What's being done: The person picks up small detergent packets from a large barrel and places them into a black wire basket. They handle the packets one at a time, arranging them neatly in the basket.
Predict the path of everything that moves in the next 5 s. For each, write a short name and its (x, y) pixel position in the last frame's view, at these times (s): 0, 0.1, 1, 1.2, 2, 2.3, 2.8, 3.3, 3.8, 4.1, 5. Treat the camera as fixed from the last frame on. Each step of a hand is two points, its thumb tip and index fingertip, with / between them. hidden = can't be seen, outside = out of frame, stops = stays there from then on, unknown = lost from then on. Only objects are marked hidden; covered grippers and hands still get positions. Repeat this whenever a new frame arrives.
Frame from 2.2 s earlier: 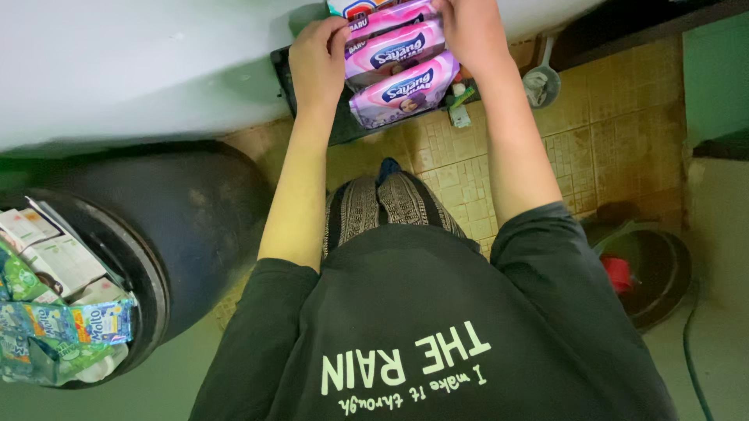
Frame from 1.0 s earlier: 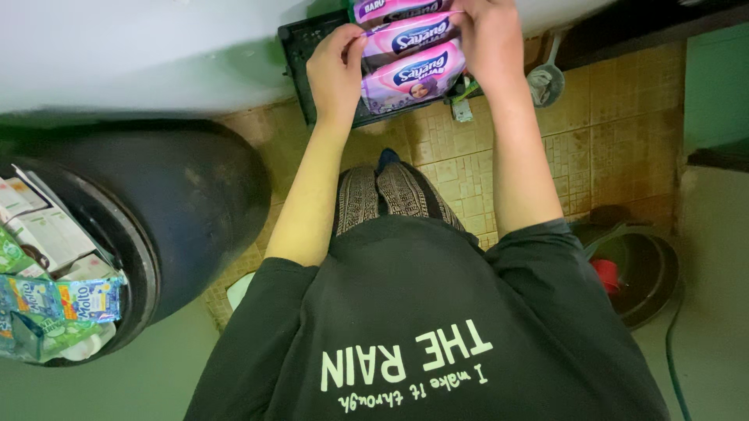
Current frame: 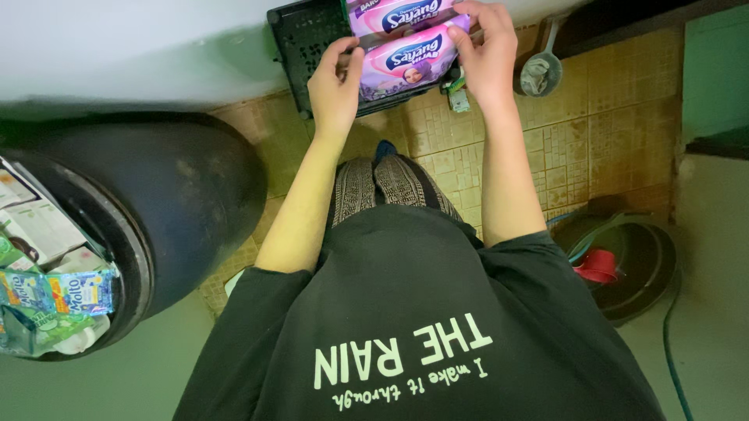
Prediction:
pink-purple Sayang detergent pouch: (407, 64) (408, 64) (420, 63) (405, 73) (415, 64) (443, 72) stops
left hand: (359, 55)/(356, 43) (366, 57)/(359, 38) (367, 60)/(359, 58) (368, 61)/(358, 58) (375, 62)/(367, 44) (362, 35)/(348, 10) (361, 14)/(347, 7) outside (366, 2)/outside (389, 4)/outside (412, 1)/outside
right hand: (452, 30)/(460, 8) (452, 32)/(460, 11) (379, 67)/(375, 52) (423, 54)/(424, 50) (456, 37)/(453, 20) (467, 11)/outside (458, 4)/outside unknown

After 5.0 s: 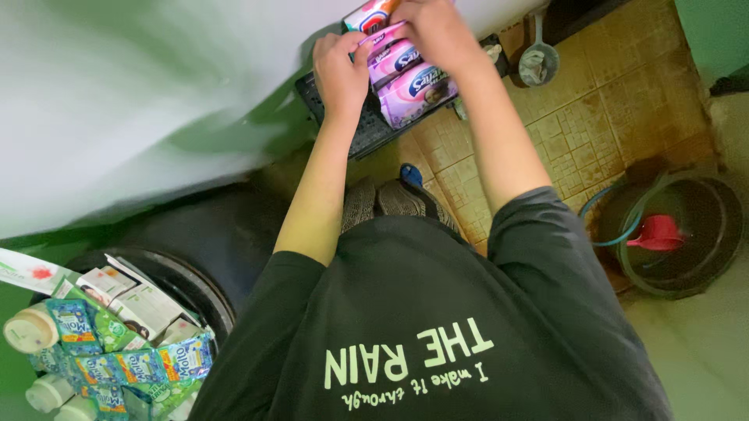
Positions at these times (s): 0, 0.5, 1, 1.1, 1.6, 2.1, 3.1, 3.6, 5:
pink-purple Sayang detergent pouch: (385, 37) (386, 32) (372, 46) (378, 41) (392, 31) (409, 31) hidden hidden hidden
left hand: (369, 44)/(363, 38) (363, 48)/(353, 41) (354, 51)/(353, 46) (354, 51)/(353, 47) (360, 48)/(353, 46) (339, 71)/(331, 71) (337, 222)/(290, 193) (300, 292)/(241, 275) outside
right hand: (400, 31)/(396, 21) (404, 26)/(403, 7) (381, 40)/(383, 37) (401, 28)/(400, 26) (425, 10)/(423, 3) (495, 9)/outside (364, 203)/(384, 165) (322, 254)/(329, 220) (103, 377)/(66, 360)

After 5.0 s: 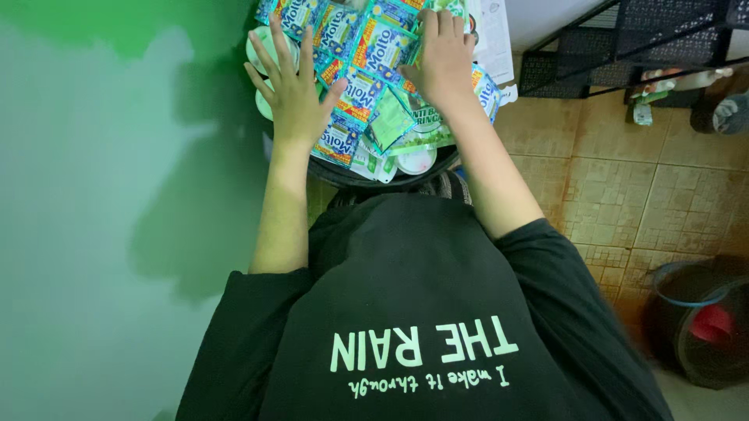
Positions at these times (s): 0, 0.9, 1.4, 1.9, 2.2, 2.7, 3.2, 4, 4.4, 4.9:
strip of blue Molto sachets: (386, 49) (403, 39) (411, 43) (419, 47) (424, 50) (383, 78) (372, 83) (362, 89) stops
joined green Gentle Gen detergent packets: (431, 76) (431, 76) (431, 76) (431, 76) (431, 76) (431, 76) (431, 76) (450, 61) (451, 57) (462, 60)
left hand: (345, 81)/(308, 28) (317, 66)/(335, 94) (374, 114)/(355, 96) (376, 124)/(368, 95) (365, 118)/(379, 100) (334, 74)/(373, 87) (360, 82)/(374, 89) (355, 104)/(351, 101) (357, 105)/(351, 101) (352, 106)/(344, 112)
right hand: (404, 71)/(421, 20) (454, 39)/(446, 17) unknown

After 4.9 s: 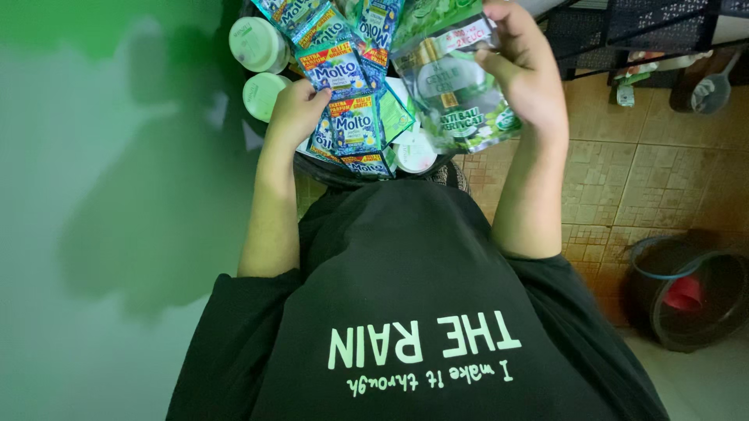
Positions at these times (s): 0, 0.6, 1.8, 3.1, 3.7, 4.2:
strip of blue Molto sachets: (336, 72) (343, 74) (361, 82) (360, 88) (358, 82) (354, 79)
joined green Gentle Gen detergent packets: (445, 41) (514, 29) (432, 47) (439, 56) (446, 44) (432, 62)
left hand: (329, 91)/(320, 97) (334, 85)/(339, 89) (329, 66)/(345, 79) (334, 100)/(326, 87) (322, 62)/(334, 91) (341, 88)/(344, 90)
right hand: (477, 57)/(479, 17) (588, 6)/outside (456, 60)/(488, 22) (450, 58)/(460, 2) (473, 45)/outside (447, 56)/(462, 10)

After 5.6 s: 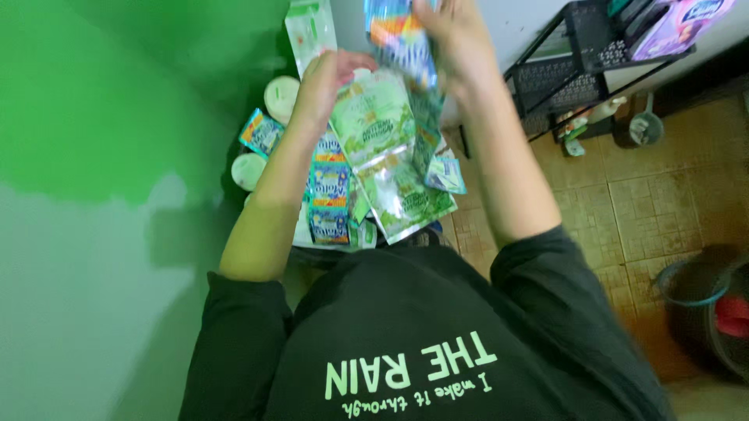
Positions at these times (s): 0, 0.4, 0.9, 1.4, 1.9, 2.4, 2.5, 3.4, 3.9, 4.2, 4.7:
strip of blue Molto sachets: hidden (380, 92) (390, 74) (417, 98) (385, 96) (391, 103) (396, 93) (367, 106) (392, 95) stops
left hand: (340, 43)/(372, 57) (351, 19)/outside (373, 48)/(369, 2) (345, 13)/outside (340, 6)/(342, 1) (342, 27)/(391, 43) (344, 46)/(392, 50) (289, 17)/(335, 11) (348, 81)/(396, 37) (400, 94)/(409, 43) (399, 103)/(410, 48)

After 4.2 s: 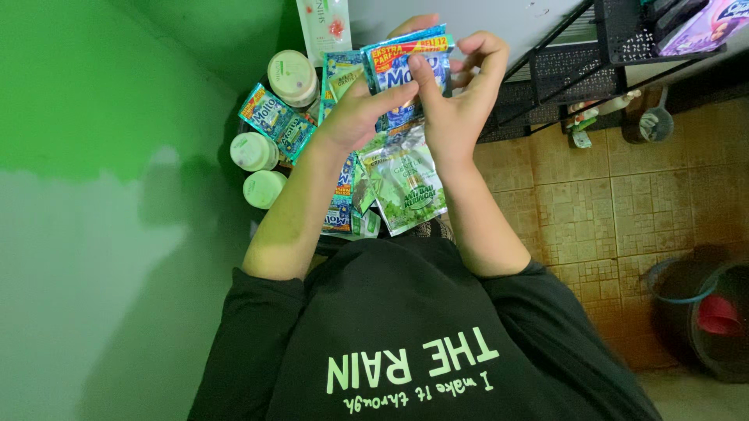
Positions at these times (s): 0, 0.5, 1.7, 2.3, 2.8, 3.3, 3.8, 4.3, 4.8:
strip of blue Molto sachets: (407, 80) (404, 82) (396, 73) (396, 82) (399, 86) (449, 106) (561, 118) (647, 108) (677, 76)
left hand: (413, 84)/(426, 24) (412, 94)/(427, 30) (344, 38)/(407, 29) (395, 74)/(410, 49) (400, 88)/(410, 67) (442, 132)/(438, 102) (548, 148)/(537, 123) (629, 136)/(616, 95) (659, 102)/(654, 66)
right hand: (412, 61)/(460, 45) (424, 53)/(453, 35) (425, 85)/(445, 79) (410, 72)/(440, 34) (413, 90)/(436, 40) (453, 116)/(455, 97) (564, 136)/(569, 119) (654, 131)/(659, 112) (682, 93)/(689, 75)

